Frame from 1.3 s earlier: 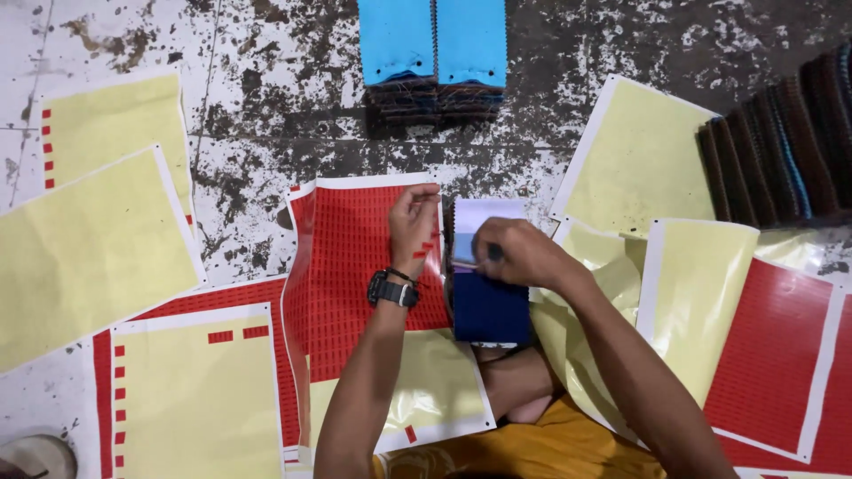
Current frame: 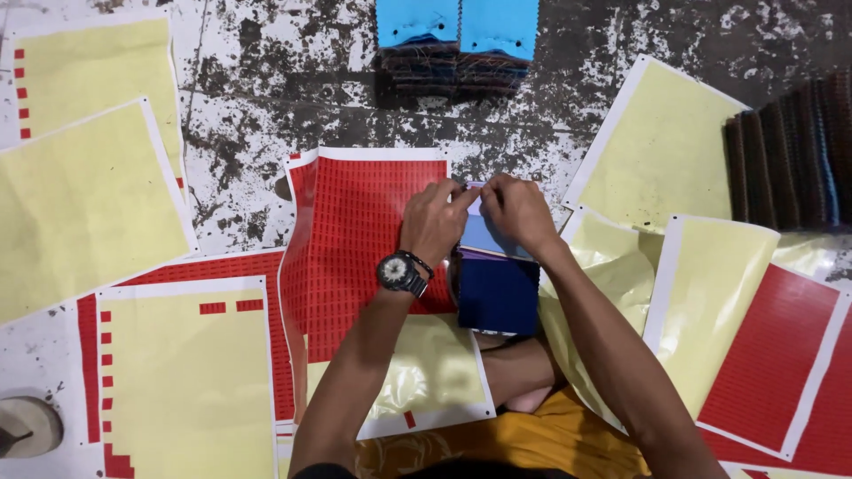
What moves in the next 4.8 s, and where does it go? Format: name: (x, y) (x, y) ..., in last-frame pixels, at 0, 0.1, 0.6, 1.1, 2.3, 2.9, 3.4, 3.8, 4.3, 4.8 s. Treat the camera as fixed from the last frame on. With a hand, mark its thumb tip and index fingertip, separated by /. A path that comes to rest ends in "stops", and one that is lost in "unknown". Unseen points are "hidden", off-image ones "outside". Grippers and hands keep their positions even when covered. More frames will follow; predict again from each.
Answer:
small red sticker: hidden hidden hidden hidden hidden hidden hidden (468, 233) (476, 193) (477, 193)
left hand: (460, 201)/(474, 195) (460, 202)/(474, 193) (442, 206)/(456, 188) (468, 180)/(478, 171) (457, 202)/(472, 197) (437, 196)/(448, 184) (451, 178)/(464, 172) (468, 172)/(479, 164) (445, 196)/(454, 177) (475, 191)/(466, 169)
right hand: (485, 196)/(483, 198) (487, 197)/(486, 195) (502, 188)/(497, 189) (472, 239)/(466, 235) (503, 199)/(493, 176) (499, 189)/(492, 180) (479, 253)/(481, 236) (472, 241)/(468, 235) (493, 201)/(486, 205) (487, 200)/(481, 201)

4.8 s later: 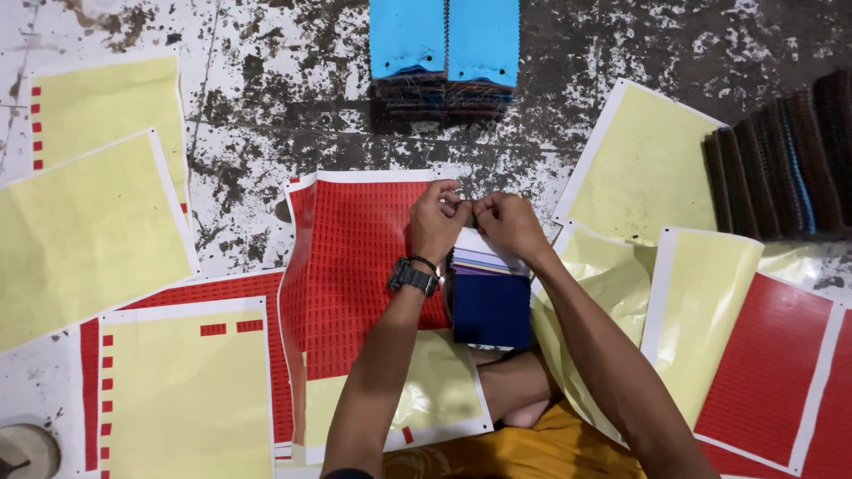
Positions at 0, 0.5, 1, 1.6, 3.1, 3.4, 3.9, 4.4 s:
half-used red and yellow sticker sheet: (732, 333) (732, 333) (732, 333) (732, 333) (741, 369) (745, 369) (697, 349) (710, 352)
left hand: (467, 208)/(458, 187) (451, 207)/(444, 195) (467, 213)/(472, 225) (453, 200)/(471, 197) (725, 381)/(748, 377) (741, 407)/(732, 337) (664, 390)/(684, 345) (702, 374)/(695, 375)
right hand: (479, 216)/(474, 217) (494, 211)/(493, 211) (492, 274)/(481, 239) (494, 251)/(483, 211) (663, 391)/(713, 372) (700, 422)/(705, 405) (688, 365)/(706, 366) (687, 386)/(693, 366)

